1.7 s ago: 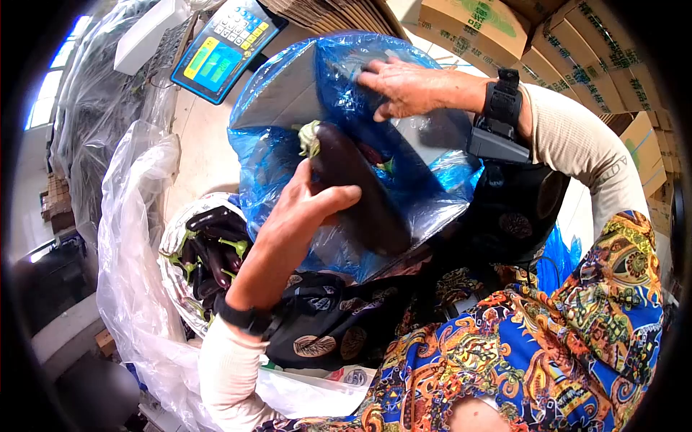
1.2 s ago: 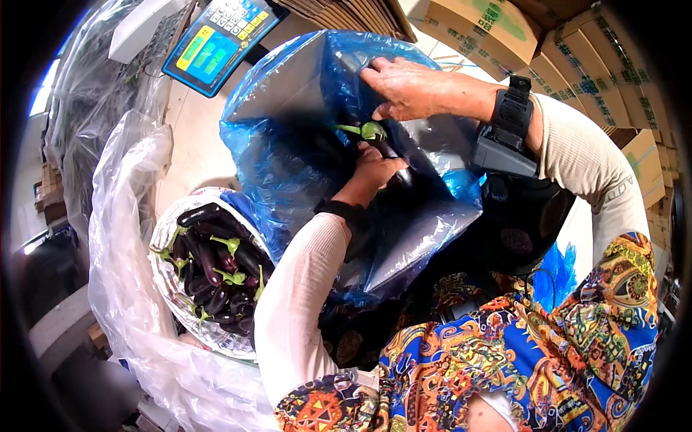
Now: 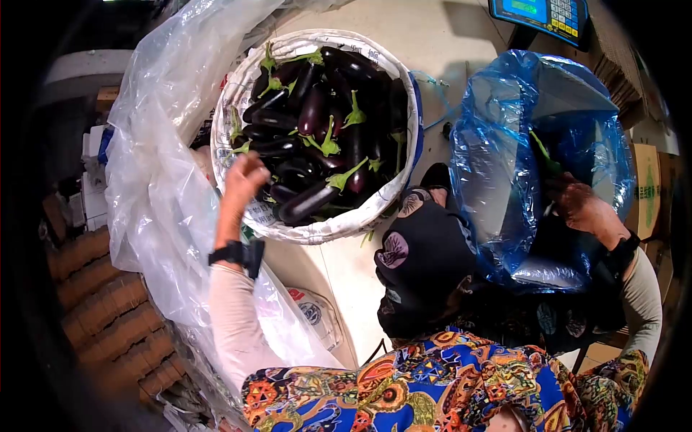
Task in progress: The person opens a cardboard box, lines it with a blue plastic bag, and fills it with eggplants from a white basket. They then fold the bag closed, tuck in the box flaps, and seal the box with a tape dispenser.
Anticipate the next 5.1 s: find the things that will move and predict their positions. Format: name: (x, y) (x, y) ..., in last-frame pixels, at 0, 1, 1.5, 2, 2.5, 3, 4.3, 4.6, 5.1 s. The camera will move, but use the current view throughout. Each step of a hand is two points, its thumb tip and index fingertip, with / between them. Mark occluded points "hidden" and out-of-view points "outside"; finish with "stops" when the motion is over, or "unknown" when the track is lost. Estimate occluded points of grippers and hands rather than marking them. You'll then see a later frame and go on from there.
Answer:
dark purple eggplant: (309, 202) (609, 183) (573, 196) (518, 190) (511, 179) (531, 185) (533, 183) (510, 196) hidden
dark purple eggplant: hidden hidden hidden hidden hidden hidden (271, 139) (347, 105) (523, 185)
left hand: (271, 170)/(262, 155) (604, 183)/(595, 155) (563, 208)/(569, 166) (530, 193)/(503, 148) (518, 197)/(493, 169) (530, 205)/(524, 196) (276, 139)/(270, 128) (358, 83)/(317, 43) (544, 195)/(537, 136)
right hand: (559, 211)/(549, 198) (553, 204)/(552, 201) (550, 213)/(546, 202) (546, 207)/(545, 201) (540, 208)/(541, 202) (541, 201)/(524, 164) (529, 177)/(527, 168) (516, 176)/(517, 172) (521, 168)/(514, 161)

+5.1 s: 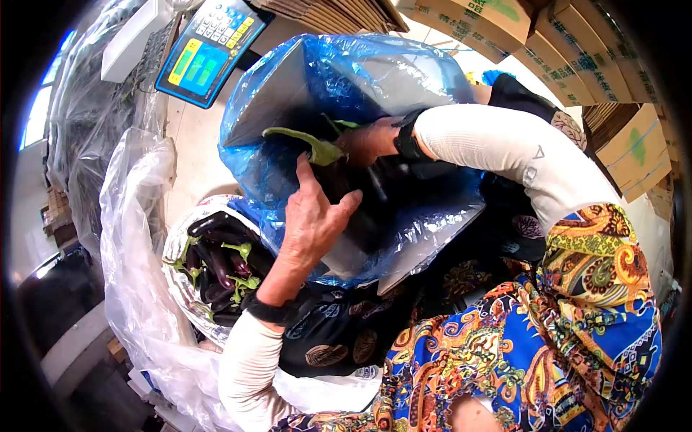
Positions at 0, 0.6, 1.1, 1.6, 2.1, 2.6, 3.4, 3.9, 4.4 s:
dark purple eggplant: (344, 194) (315, 186) (316, 185) (320, 185) (371, 186) (384, 153) (371, 172) stops
blue plastic bag: (351, 157) (351, 157) (351, 157) (351, 157) (351, 157) (351, 157) (341, 162) (367, 134) (386, 114)
left hand: (354, 190)/(306, 153) (323, 181)/(276, 157) (316, 179)/(280, 154) (320, 177)/(283, 148) (367, 172)/(346, 151) (390, 145)/(365, 129) (236, 225)/(240, 213) (295, 306)/(294, 295) (266, 309)/(252, 300)
right hand: (349, 163)/(344, 161) (333, 179)/(322, 173) (369, 156)/(353, 136) (357, 168)/(353, 153) (384, 143)/(374, 139) (446, 195)/(439, 187) (404, 193)/(397, 178) (376, 83)/(348, 74) (361, 63)/(351, 27)

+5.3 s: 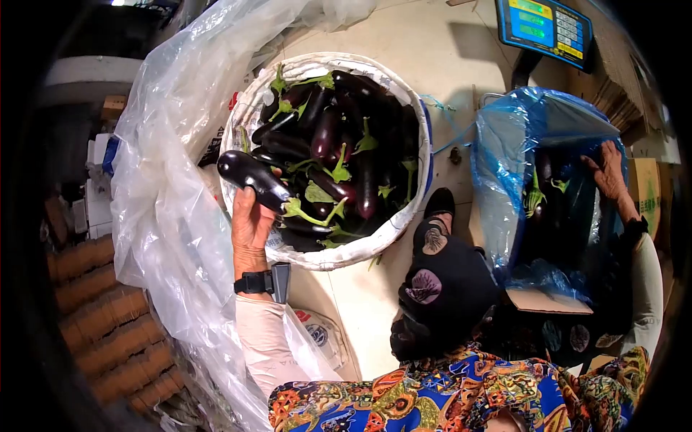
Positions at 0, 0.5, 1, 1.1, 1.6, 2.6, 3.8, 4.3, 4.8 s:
dark purple eggplant: (255, 181) (381, 125) (608, 133) (623, 156) (551, 161) (550, 158) stops
dark purple eggplant: hidden hidden hidden hidden hidden hidden (283, 219) (284, 182) (554, 175)
blue plastic bag: (549, 192) (537, 195) (525, 197) (527, 199) (517, 191) (518, 193) (550, 193) stops
left hand: (251, 188)/(257, 164) (378, 156)/(363, 113) (566, 155)/(571, 103) (586, 172)/(599, 126) (533, 167)/(542, 143) (530, 156)/(544, 146) (299, 212)/(278, 214) (278, 173)/(255, 166) (575, 122)/(558, 108)
right hand: (588, 157)/(601, 142) (583, 161)/(591, 134) (575, 159)/(587, 139) (575, 157)/(585, 139) (579, 153)/(584, 143) (580, 156)/(585, 144) (548, 293)/(545, 282) (583, 281)/(585, 277) (583, 216)/(570, 196)

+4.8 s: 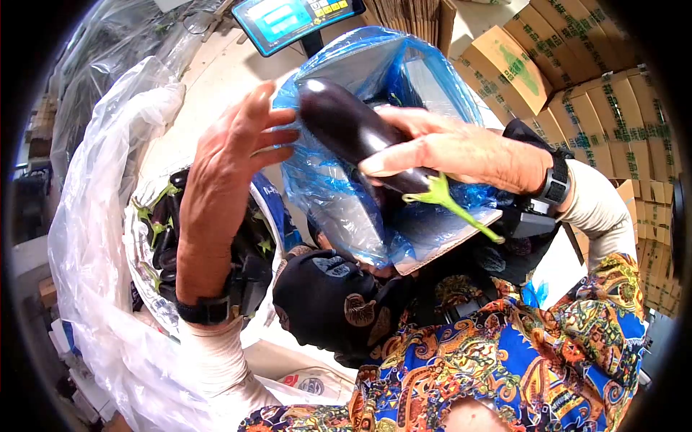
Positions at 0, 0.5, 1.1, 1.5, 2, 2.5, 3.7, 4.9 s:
dark purple eggplant: (362, 135) (348, 141) (366, 128) (365, 130) (356, 140) (350, 155) stops
dark purple eggplant: (243, 254) (243, 254) (243, 254) (238, 251) (224, 230) (399, 113) (370, 130) (367, 131)
left hand: (261, 102)/(273, 91) (201, 274)/(201, 268) (231, 295)/(228, 299) (255, 263)/(235, 264) (251, 263)/(225, 224) (341, 133)/(343, 97) (233, 276)/(231, 267) (207, 331)/(206, 328)
right hand: (370, 171)/(360, 154) (350, 166)/(358, 133) (360, 163)/(362, 114) (360, 162)/(363, 120) (360, 137)/(366, 142) (404, 106)/(399, 121) (377, 158)/(391, 117) (393, 152)/(390, 117)

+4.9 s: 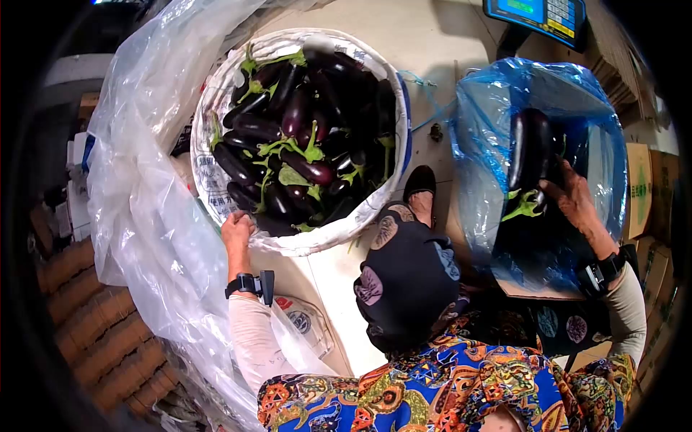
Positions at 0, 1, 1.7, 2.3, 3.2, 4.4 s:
dark purple eggplant: (535, 149) (535, 149) (537, 166) (538, 181) (539, 158) (536, 158)
dark purple eggplant: (279, 202) (286, 199) (576, 172) (577, 157) (559, 160) (558, 164)
left hand: (249, 215)/(248, 211) (276, 194)/(267, 190) (583, 156)/(572, 141) (564, 169)/(557, 160) (535, 177)/(545, 174) (559, 308)/(582, 276)
right hand: (547, 182)/(557, 154) (547, 183)/(560, 156) (572, 160)/(553, 171) (573, 182)/(585, 171) (557, 175)/(559, 142) (595, 211)/(600, 185)

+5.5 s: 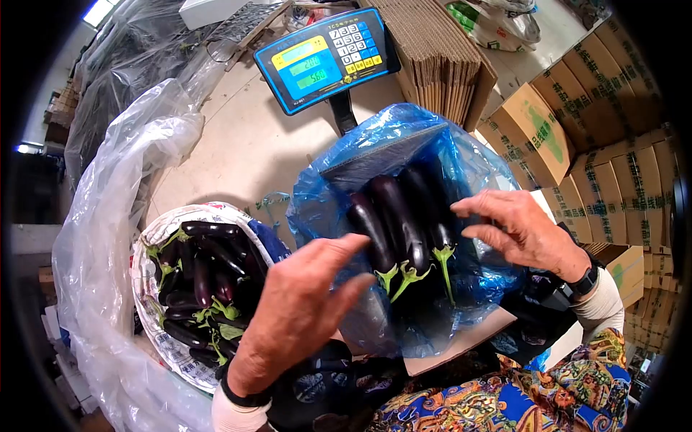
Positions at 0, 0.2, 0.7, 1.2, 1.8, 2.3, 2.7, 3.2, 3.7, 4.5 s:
blue plastic bag: (402, 229) (402, 229) (408, 230) (409, 231) (417, 224) (421, 264) (416, 260) (428, 268) (405, 238) (394, 230)
left hand: (367, 285)/(367, 241) (316, 240)/(306, 201) (316, 192)/(317, 176) (317, 187)/(313, 165) (315, 188)/(314, 177) (346, 294)/(352, 266) (369, 305)/(361, 296) (393, 329)/(386, 296) (412, 320)/(417, 309) (402, 300)/(406, 295)
right hand: (472, 237)/(462, 212) (474, 200)/(469, 173) (457, 152)/(458, 109) (457, 172)/(452, 129) (473, 148)/(473, 155) (478, 302)/(478, 295) (496, 259)/(499, 248) (494, 281)/(488, 250) (429, 297)/(404, 281) (436, 280)/(420, 274)

